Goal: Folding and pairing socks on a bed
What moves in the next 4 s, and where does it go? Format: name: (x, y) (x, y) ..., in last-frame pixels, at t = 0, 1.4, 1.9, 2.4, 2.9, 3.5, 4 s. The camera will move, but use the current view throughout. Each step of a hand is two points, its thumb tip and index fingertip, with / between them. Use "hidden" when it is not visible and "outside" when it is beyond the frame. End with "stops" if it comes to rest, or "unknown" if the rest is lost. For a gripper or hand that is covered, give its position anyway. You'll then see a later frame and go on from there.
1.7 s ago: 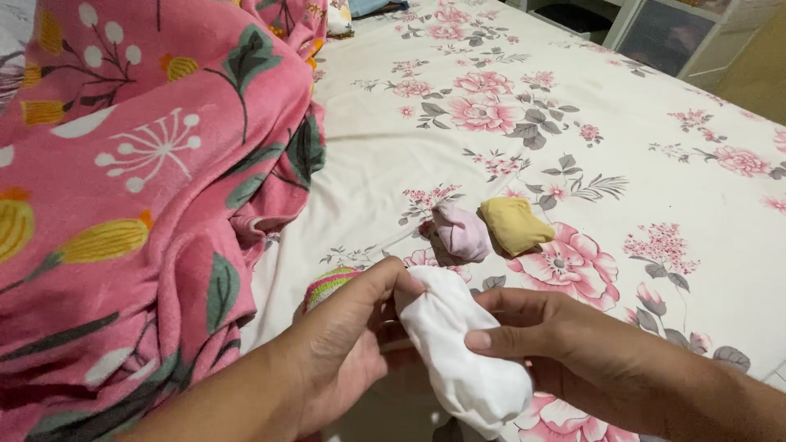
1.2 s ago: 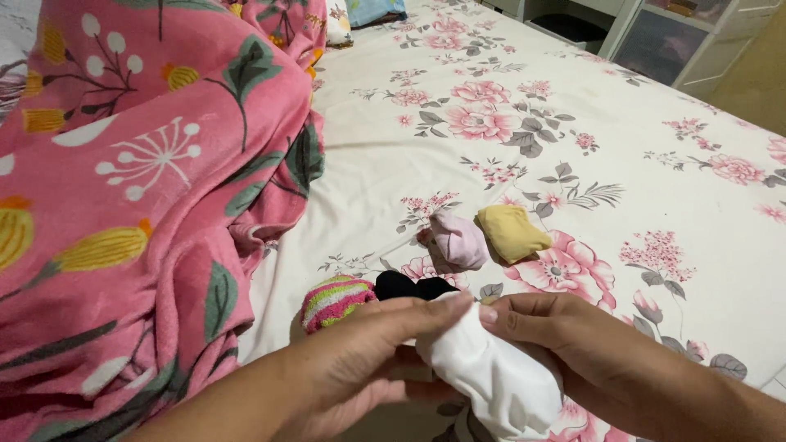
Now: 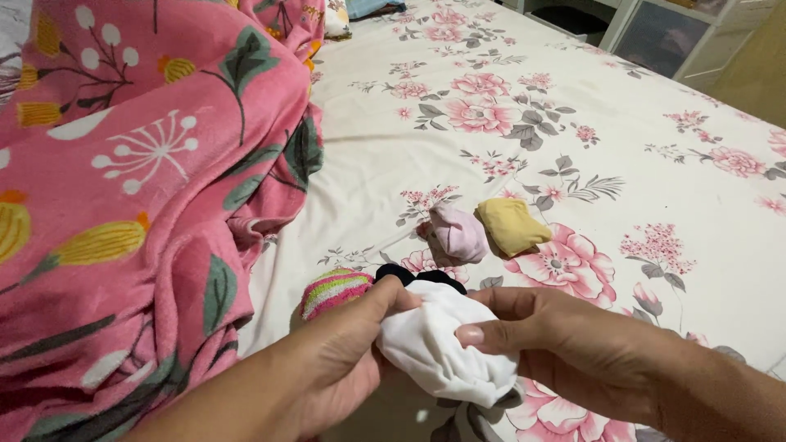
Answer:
white sock bundle: (445, 341) (449, 304) (438, 313) (442, 313) (441, 316) (450, 320) (439, 333)
left hand: (417, 301)/(442, 305) (445, 256)/(422, 287) (440, 276)/(456, 301) (451, 276)/(450, 293) (441, 282)/(459, 303) (437, 273)/(458, 301) (411, 285)/(443, 299)
right hand: (463, 331)/(441, 316) (468, 293)/(458, 302) (469, 297)/(439, 306) (470, 296)/(458, 306) (474, 290)/(473, 302) (456, 313)/(449, 289) (443, 325)/(439, 300)

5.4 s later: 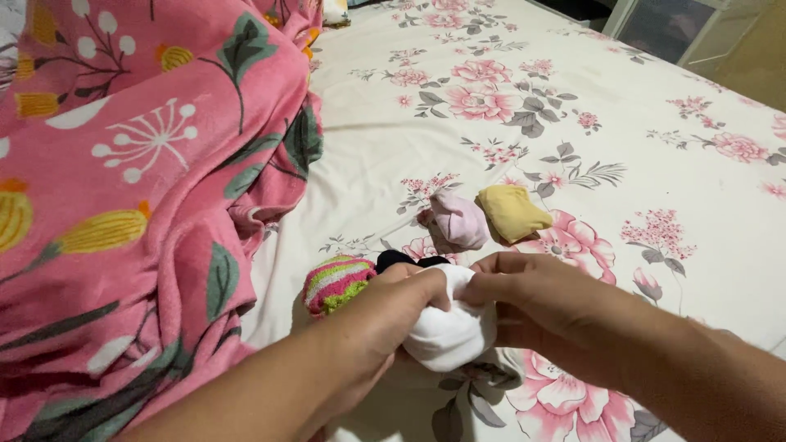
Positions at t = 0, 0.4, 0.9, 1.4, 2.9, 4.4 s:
white sock bundle: (450, 319) (456, 329) (433, 312) (471, 332) (442, 300) (455, 313)
left hand: (442, 295)/(448, 291) (462, 274)/(448, 292) (436, 282)/(421, 283) (464, 298)/(443, 288) (436, 268)/(438, 273) (457, 273)/(465, 289)
right hand: (459, 276)/(458, 291) (459, 301)/(468, 301) (444, 300)/(441, 288) (475, 325)/(471, 298) (453, 282)/(452, 287) (464, 309)/(489, 299)

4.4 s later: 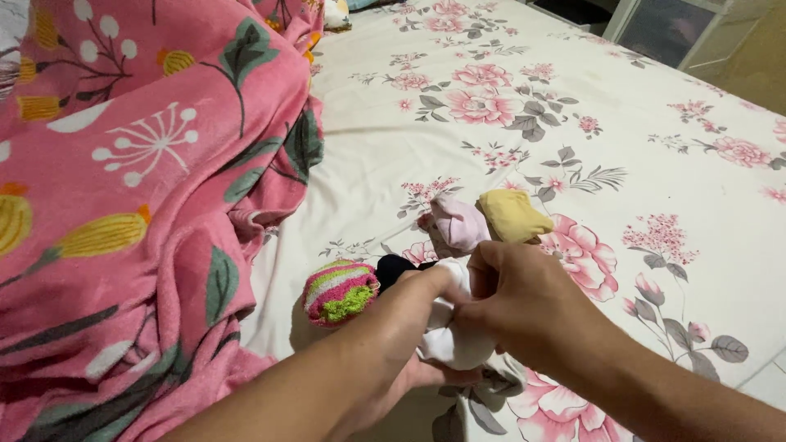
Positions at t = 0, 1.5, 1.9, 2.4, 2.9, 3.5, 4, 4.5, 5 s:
white sock bundle: (454, 319) (438, 321) (447, 295) (438, 313) (445, 305) (462, 297) (437, 298) (445, 304) (449, 314)
left hand: (456, 279)/(464, 295) (434, 257)/(459, 289) (457, 252)/(431, 256) (441, 250)/(425, 281) (456, 286)/(422, 249) (491, 320)/(464, 265) (430, 296)/(435, 266) (450, 289)/(441, 282) (463, 305)/(448, 293)
right hand: (463, 315)/(489, 305) (442, 314)/(432, 288) (460, 282)/(457, 264) (442, 297)/(450, 284) (454, 294)/(458, 288) (477, 288)/(471, 276) (454, 330)/(438, 271) (445, 347)/(438, 279) (454, 335)/(445, 285)

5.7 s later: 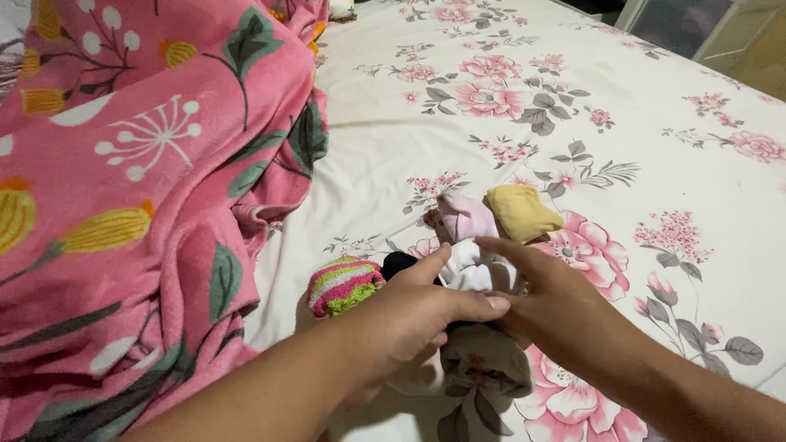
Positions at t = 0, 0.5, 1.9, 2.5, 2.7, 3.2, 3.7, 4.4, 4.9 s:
white sock bundle: (476, 271) (460, 247) (452, 229) (423, 218) stops
light pink sock bundle: (467, 217) (467, 217) (459, 198) (478, 188) (470, 237) (482, 293) (531, 322) (523, 296) (523, 298)
left hand: (504, 295)/(441, 254) (444, 298)/(419, 249) (449, 247)/(442, 247) (455, 207)/(411, 187) (455, 221)/(448, 218) (447, 228)/(441, 236) (492, 313)/(475, 244) (479, 248)/(510, 269) (492, 235)/(510, 258)
right hand: (482, 303)/(472, 249) (471, 269)/(476, 230) (463, 261)/(445, 247) (490, 214)/(470, 213) (481, 224)/(465, 237) (464, 291)/(462, 228) (514, 250)/(488, 268) (506, 263)/(497, 282) (507, 247)/(484, 261)

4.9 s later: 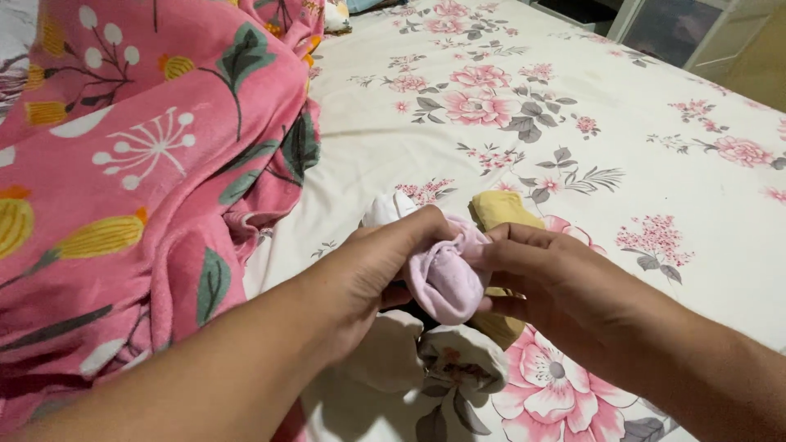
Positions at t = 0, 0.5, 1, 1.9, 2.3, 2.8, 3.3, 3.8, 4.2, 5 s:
light pink sock bundle: (447, 273) (471, 298) (456, 306) (442, 285) (463, 283) (440, 278) (471, 268) (456, 265) (452, 274) (472, 276)
left hand: (456, 228)/(476, 252) (455, 254)/(464, 267) (444, 252)/(443, 265) (427, 268)/(420, 256) (439, 269)/(433, 261) (421, 269)/(409, 266) (429, 261)/(456, 265) (450, 261)/(431, 269) (450, 255)/(429, 273) (463, 262)/(445, 272)
right hand: (474, 242)/(457, 257) (482, 244)/(474, 270) (462, 308)/(448, 306) (463, 268)/(456, 281) (482, 259)/(462, 286) (453, 289)/(444, 282) (495, 261)/(471, 289) (463, 266)/(452, 291) (445, 288)/(443, 271) (482, 269)/(491, 246)

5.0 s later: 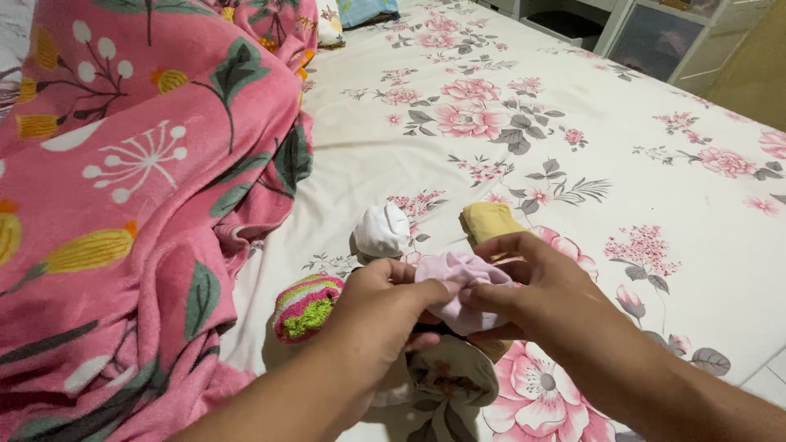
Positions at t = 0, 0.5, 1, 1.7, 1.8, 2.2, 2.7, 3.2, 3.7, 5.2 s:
light pink sock bundle: (463, 290) (468, 293) (460, 290) (447, 301) (447, 306) (427, 318) (461, 294) (470, 291) (481, 296) (443, 282)
left hand: (453, 276)/(437, 286) (461, 277)/(451, 292) (455, 269)/(445, 290) (428, 279)/(415, 293) (425, 284)/(396, 280) (403, 292)/(416, 298) (434, 259)/(439, 280) (449, 255)/(451, 271) (466, 263)/(459, 266) (418, 246)/(440, 263)
right hand: (472, 283)/(482, 259) (474, 280)/(482, 278) (486, 276)/(491, 284) (471, 274)/(470, 288) (467, 272)/(468, 296) (445, 294)/(443, 300) (473, 247)/(469, 260) (477, 249)/(477, 266) (492, 253)/(493, 274) (465, 284)/(448, 265)

